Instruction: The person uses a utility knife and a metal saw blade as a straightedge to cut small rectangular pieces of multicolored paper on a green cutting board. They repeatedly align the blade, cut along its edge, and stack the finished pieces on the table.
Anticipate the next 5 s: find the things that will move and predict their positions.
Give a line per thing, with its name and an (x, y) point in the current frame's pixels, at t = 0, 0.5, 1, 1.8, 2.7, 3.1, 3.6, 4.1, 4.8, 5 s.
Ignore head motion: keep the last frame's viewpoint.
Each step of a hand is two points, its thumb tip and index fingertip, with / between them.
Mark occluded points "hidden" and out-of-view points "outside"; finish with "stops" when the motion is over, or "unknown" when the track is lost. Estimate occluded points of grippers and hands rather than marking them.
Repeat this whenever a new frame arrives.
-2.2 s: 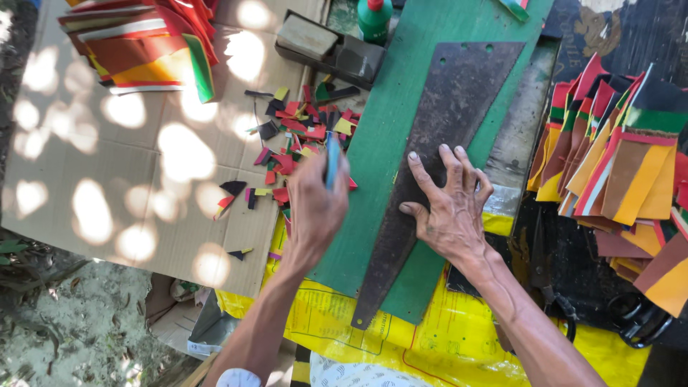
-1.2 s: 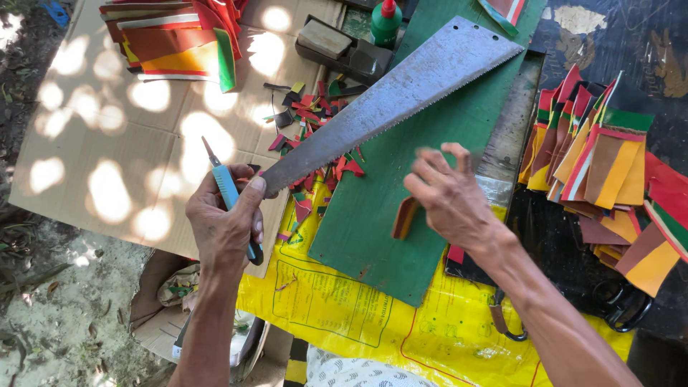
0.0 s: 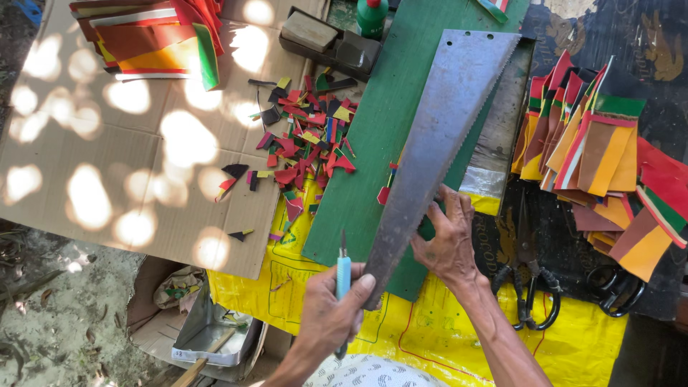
light blue utility knife: (343, 282) (343, 283) (342, 282) (343, 280) (343, 277) (342, 279) (342, 276) (317, 279) (372, 193) (353, 233)
multicolored piece with blue stripe: (388, 183) (396, 168) (396, 168) (396, 168) (396, 168) (396, 168) (396, 168) (396, 168) hidden hidden
left hand: (370, 279)/(374, 277) (363, 280)/(363, 290) (363, 278)/(362, 289) (365, 274)/(364, 289) (364, 272)/(362, 288) (363, 273)/(362, 287) (364, 273)/(361, 287) (334, 268)/(329, 267) (377, 200)/(375, 189) (369, 232)/(358, 222)
right hand: (404, 229)/(415, 202) (442, 210)/(444, 194) (414, 174)/(428, 143) (417, 168)/(431, 135) (417, 220)/(428, 134) (416, 220)/(426, 133) (415, 220)/(427, 134) (407, 196)/(430, 136) (407, 190)/(426, 138) (406, 191)/(424, 140)

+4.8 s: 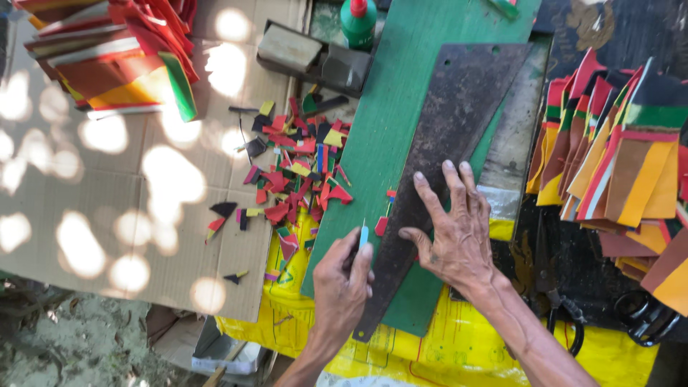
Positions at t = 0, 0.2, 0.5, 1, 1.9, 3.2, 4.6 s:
light blue utility knife: (362, 243) (346, 287) (361, 304) (361, 310) (377, 234) (387, 218) (387, 219)
left hand: (368, 253)/(366, 236) (363, 285)/(351, 272) (380, 318)/(362, 286) (378, 319)/(364, 287) (381, 240)/(383, 226) (388, 226)/(388, 226) (387, 224)/(388, 217)
right hand: (402, 234)/(418, 176) (401, 234)/(416, 179) (401, 234)/(415, 179) (415, 266)/(414, 185) (399, 240)/(407, 183) (401, 237)/(404, 192) (403, 239)/(406, 191)

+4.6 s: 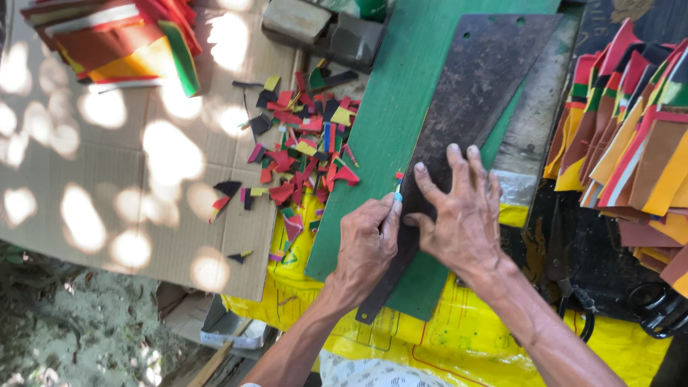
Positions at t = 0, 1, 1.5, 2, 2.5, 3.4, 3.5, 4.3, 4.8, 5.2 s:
metal saw blade: (456, 138) (456, 138) (456, 138) (456, 138) (452, 150) (438, 147) (412, 169) stops
light blue utility knife: (397, 200) (399, 215) (383, 245) (351, 198) (342, 324) (290, 301) (278, 337) stops
multicolored piece with blue stripe: hidden hidden hidden hidden (438, 175) (438, 175) (438, 175) (414, 190) (405, 223) (408, 226)
large black scissors: (562, 279) (562, 279) (562, 279) (562, 279) (562, 279) (562, 279) (562, 277) (510, 300) (461, 309) (464, 304)
left hand: (396, 206)/(397, 198) (396, 213)/(399, 210) (383, 250)/(384, 248) (361, 176)/(354, 177) (367, 298)/(352, 297) (314, 217)/(280, 195) (386, 212)/(366, 184) (444, 242)/(385, 174) (459, 266)/(452, 253) (460, 270)/(453, 262)
right hand: (412, 221)/(418, 170) (415, 220)/(419, 170) (414, 214)/(422, 165) (411, 210)/(419, 164) (462, 221)/(460, 205) (476, 257)/(485, 241) (529, 293)/(547, 275) (486, 365)/(485, 325) (432, 325)/(439, 310) (437, 313)/(443, 306)

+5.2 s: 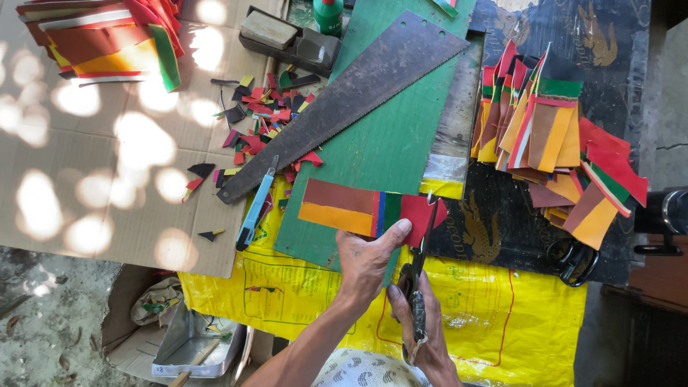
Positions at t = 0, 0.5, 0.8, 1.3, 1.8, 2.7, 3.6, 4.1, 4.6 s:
metal saw blade: (357, 99) (357, 99) (357, 99) (357, 99) (357, 99) (349, 94) (318, 89) (377, 142) (373, 144)
light blue utility knife: (256, 206) (256, 206) (256, 206) (256, 206) (256, 206) (233, 179) (189, 126) (278, 248) (288, 268)
multicolored piece with blue stripe: (365, 212) (365, 217) (371, 180) (394, 250) (551, 128) stops
multicolored piece with white stripe: (604, 189) (604, 189) (604, 189) (604, 189) (604, 189) (671, 200) (377, 187) (352, 149) (351, 145)
large black scissors: (415, 279) (425, 280) (453, 244) stops
left hand: (405, 222)/(400, 220) (403, 227)/(397, 225) (357, 204)/(351, 186) (376, 216)/(367, 179) (295, 217)/(281, 193) (254, 204)/(233, 185) (236, 183)/(219, 174) (319, 264)/(322, 270) (323, 280)/(325, 290)
right hand: (393, 287)/(398, 287) (401, 283)/(401, 299) (440, 265)/(476, 251) (414, 243)/(421, 216) (582, 134)/(614, 121) (580, 249)/(599, 227) (370, 253)/(373, 228) (370, 237)/(371, 212) (385, 198)/(389, 175)

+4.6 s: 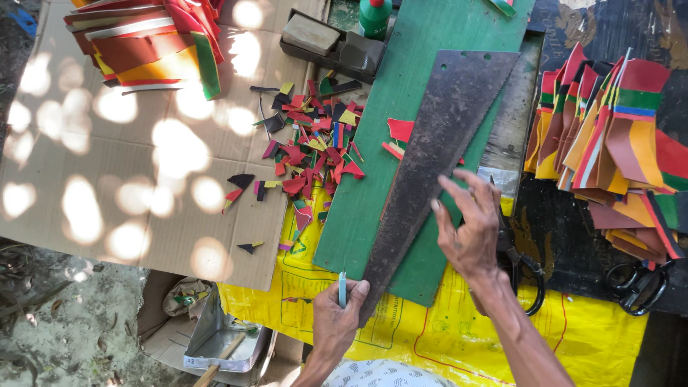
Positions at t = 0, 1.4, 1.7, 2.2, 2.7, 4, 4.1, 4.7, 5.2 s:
metal saw blade: (435, 156) (442, 148) (442, 147) (440, 148) (440, 151) (439, 141) stops
light blue utility knife: (343, 290) (341, 280) (340, 279) (340, 281) (342, 282) (332, 201) (363, 184) (413, 113) (434, 92)
left hand: (367, 284)/(367, 292) (365, 289)/(364, 307) (366, 290)/(364, 306) (364, 289)/(364, 308) (364, 289)/(359, 314) (321, 225)/(332, 221) (347, 200)/(360, 201) (395, 161)/(391, 150) (413, 142)/(413, 139)
right hand: (436, 203)/(443, 179) (415, 168)/(427, 138) (416, 169)/(425, 139) (416, 171)/(424, 140) (414, 173)/(424, 139) (401, 196)/(422, 131) (401, 195)/(422, 130) (409, 187)/(425, 128) (420, 182)/(425, 129)

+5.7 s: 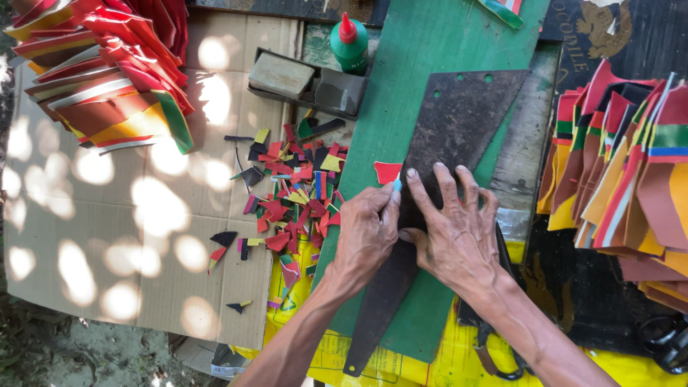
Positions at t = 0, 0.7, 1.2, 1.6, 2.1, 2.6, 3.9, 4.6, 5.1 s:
light blue utility knife: (396, 189) (398, 191) (378, 246) (397, 181) (399, 181) (397, 191) (399, 179) (384, 232) (370, 175)
left hand: (394, 195)/(395, 194) (395, 202)/(397, 201) (376, 256)/(379, 245) (397, 186)/(398, 183) (398, 191)/(399, 185) (394, 204)/(395, 205) (397, 189)/(399, 187) (382, 241)/(386, 231) (375, 173)/(370, 179)

